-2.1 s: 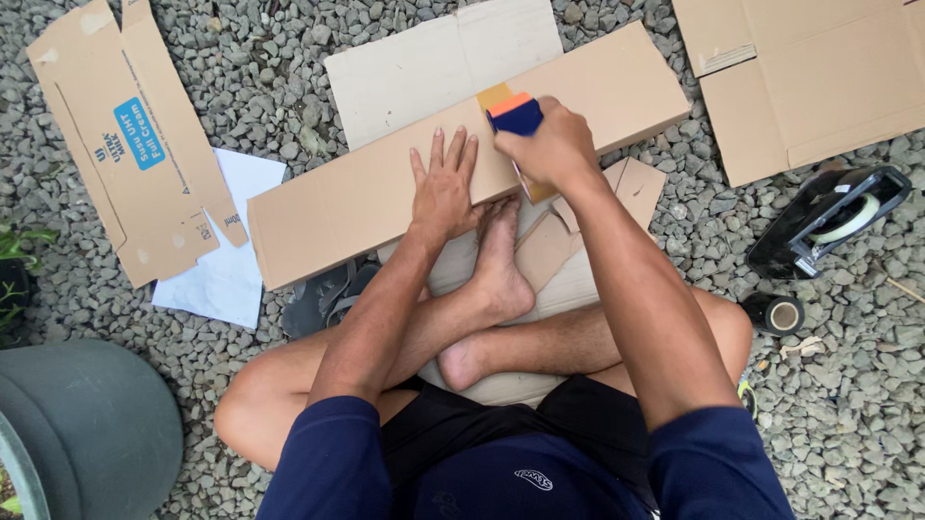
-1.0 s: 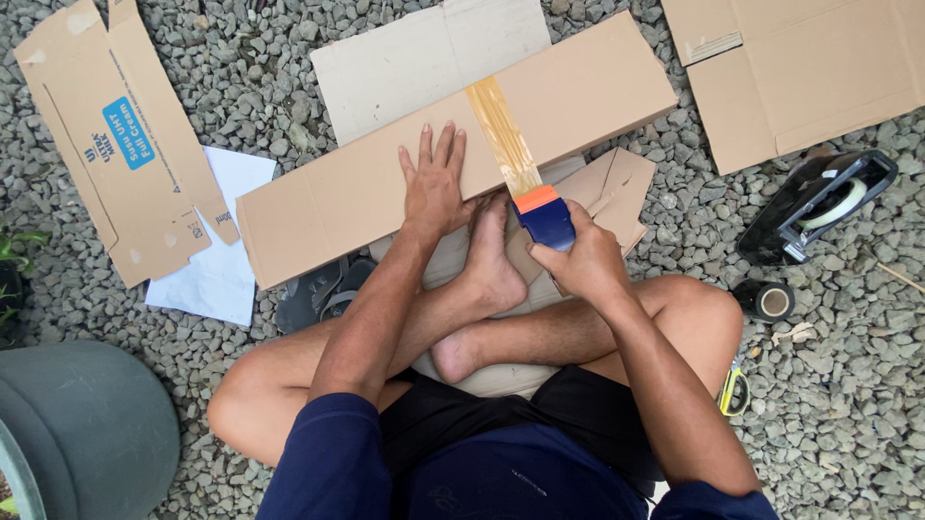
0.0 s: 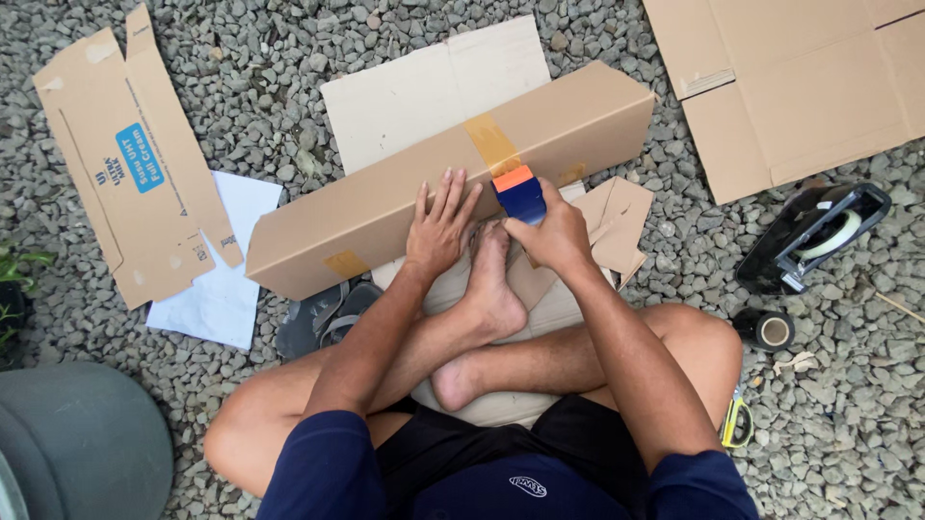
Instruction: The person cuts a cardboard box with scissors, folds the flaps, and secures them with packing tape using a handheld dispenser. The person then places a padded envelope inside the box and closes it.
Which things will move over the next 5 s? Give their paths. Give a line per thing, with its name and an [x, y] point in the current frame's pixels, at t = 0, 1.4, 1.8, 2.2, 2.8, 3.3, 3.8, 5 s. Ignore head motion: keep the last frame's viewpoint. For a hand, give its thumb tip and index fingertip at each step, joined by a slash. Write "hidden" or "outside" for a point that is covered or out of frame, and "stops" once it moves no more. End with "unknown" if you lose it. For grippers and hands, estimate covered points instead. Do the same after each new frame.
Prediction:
long triangular cardboard package: [451, 182] [450, 164] [448, 166] [447, 165] [447, 157] [442, 146] [440, 150] [443, 156]
orange and blue handheld tape dispenser: [520, 196] [499, 128] [537, 203] [534, 226] [521, 207] [517, 233] [547, 246] [555, 277]
left hand: [491, 207]/[505, 146] [512, 197]/[478, 65] [510, 199]/[475, 71] [515, 197]/[479, 68] [554, 177]/[495, 56] [527, 152]/[518, 53] [531, 133]/[496, 40] [523, 113]/[518, 77]
right hand: [490, 208]/[522, 154] [464, 134]/[505, 71] [520, 220]/[551, 157] [513, 241]/[543, 179] [487, 217]/[523, 143] [486, 241]/[522, 177] [514, 263]/[563, 198] [512, 284]/[536, 225]

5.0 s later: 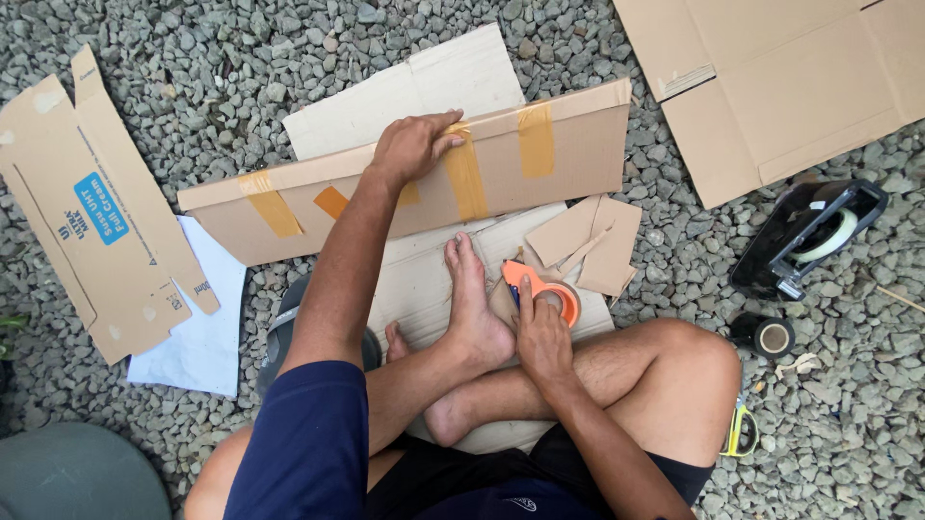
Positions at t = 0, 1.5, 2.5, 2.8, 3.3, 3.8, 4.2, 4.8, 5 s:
long triangular cardboard package: [416, 176] [413, 182] [414, 182] [413, 185] [411, 185] [407, 182] [407, 174] [386, 254] [378, 278]
left hand: [495, 126]/[488, 87] [529, 116]/[522, 84] [530, 121]/[534, 88] [537, 120]/[538, 94] [535, 133]/[536, 100] [533, 141]/[534, 84] [504, 148]/[508, 98] [390, 319]/[385, 242] [430, 330]/[435, 260]
right hand: [501, 299]/[520, 239] [509, 109]/[514, 74] [490, 116]/[506, 79] [499, 129]/[504, 84] [509, 138]/[500, 89] [575, 123]/[656, 78] [553, 153]/[602, 111] [494, 344]/[595, 256] [485, 366]/[590, 281]

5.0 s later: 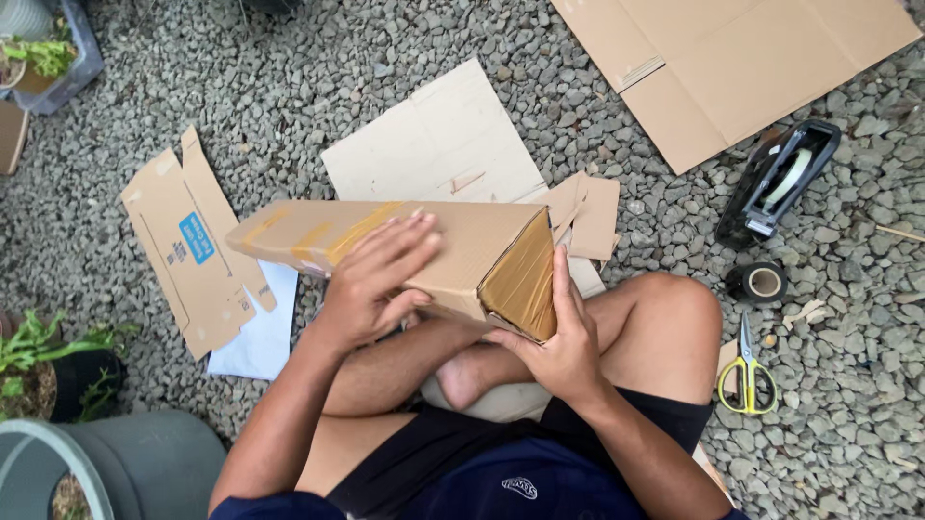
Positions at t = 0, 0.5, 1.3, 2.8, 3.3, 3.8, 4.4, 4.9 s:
long triangular cardboard package: [387, 254] [384, 276] [376, 292] [363, 273] [378, 161] outside [302, 47] [328, 22]
left hand: [433, 295]/[431, 236] [464, 333]/[463, 281] [476, 373]/[508, 244] [487, 328]/[508, 178] unknown
right hand: [489, 334]/[568, 244] [499, 343]/[575, 260] [521, 371]/[583, 267] [528, 315]/[589, 192] unknown

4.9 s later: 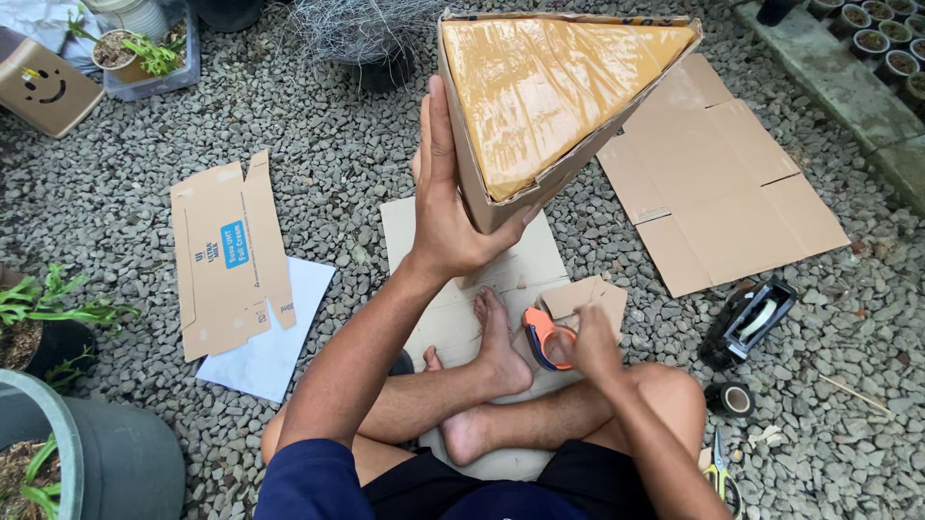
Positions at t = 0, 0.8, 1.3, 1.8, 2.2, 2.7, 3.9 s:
long triangular cardboard package: [528, 130] [431, 194] [420, 256] [422, 278] [429, 269] [428, 262] [424, 258]
orange and blue handheld tape dispenser: [551, 341] [546, 340] [545, 346] [546, 351] [583, 341] [580, 355] [554, 380]
left hand: [526, 206]/[425, 92] [517, 231]/[526, 119] [511, 286]/[532, 220] [496, 323]/[484, 263] [524, 298]/[520, 236] [536, 287]/[539, 212] [520, 326]/[530, 316]
right hand: [552, 314]/[573, 295] [551, 336]/[572, 318] [528, 363]/[536, 341] [520, 363]/[532, 351] [554, 350]/[575, 346] [554, 366]/[567, 359] [536, 412]/[565, 390]

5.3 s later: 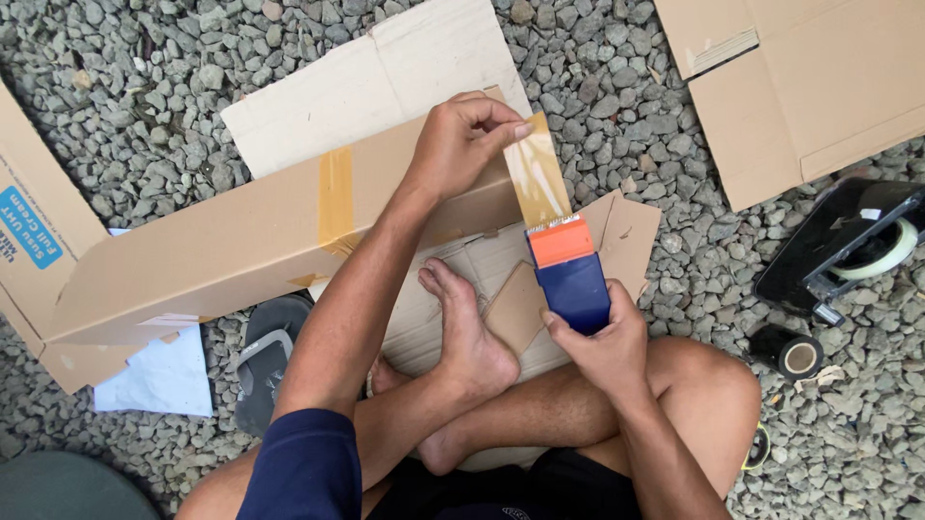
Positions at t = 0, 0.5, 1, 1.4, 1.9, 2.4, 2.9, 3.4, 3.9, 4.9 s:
long triangular cardboard package: [301, 231] [301, 231] [304, 228] [307, 228] [303, 228] [301, 229] [300, 228] [251, 206] [247, 200] [253, 195]
orange and blue handheld tape dispenser: [569, 273] [561, 265] [556, 260] [551, 258] [544, 231] [549, 240] [545, 229] [535, 131] [538, 119] [551, 205]
left hand: [543, 119]/[535, 117] [548, 125]/[540, 118] [512, 124]/[485, 38] [515, 184]/[525, 129] [505, 215]/[519, 148] [488, 194]/[524, 139] [487, 207]/[449, 110] [470, 119]/[441, 44] [459, 188]/[446, 27] [452, 188]/[443, 24]
right hand: [548, 313]/[573, 298] [540, 302]/[568, 291] [536, 298]/[566, 285] [536, 278]/[562, 282] [523, 236]/[556, 242] [528, 249]/[562, 257] [519, 231]/[551, 239] [510, 142]/[552, 160] [517, 135]/[560, 149] [526, 209]/[565, 222]

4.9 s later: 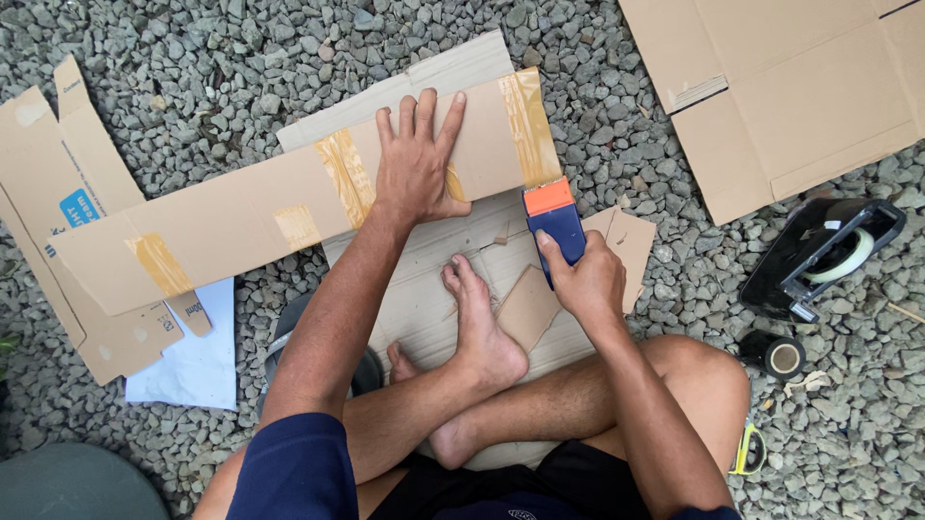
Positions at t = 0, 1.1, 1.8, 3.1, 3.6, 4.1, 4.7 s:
long triangular cardboard package: [306, 196] [343, 295] [344, 282] [353, 271] [352, 273] [346, 268] [327, 259]
orange and blue handheld tape dispenser: [555, 225] [552, 182] [536, 164] [577, 297] [576, 299] [565, 287] [550, 192]
left hand: [467, 209]/[466, 70] [472, 216]/[485, 163] [520, 301]/[490, 158] [515, 286]/[488, 149] [514, 288]/[490, 150] [491, 252]/[496, 182] [458, 210]/[473, 155]
right hand: [533, 228]/[567, 242] [535, 209]/[586, 221] [507, 167]/[558, 186] [560, 301]/[599, 313] [555, 297]/[593, 307] [542, 281]/[579, 292] [530, 212]/[578, 224]

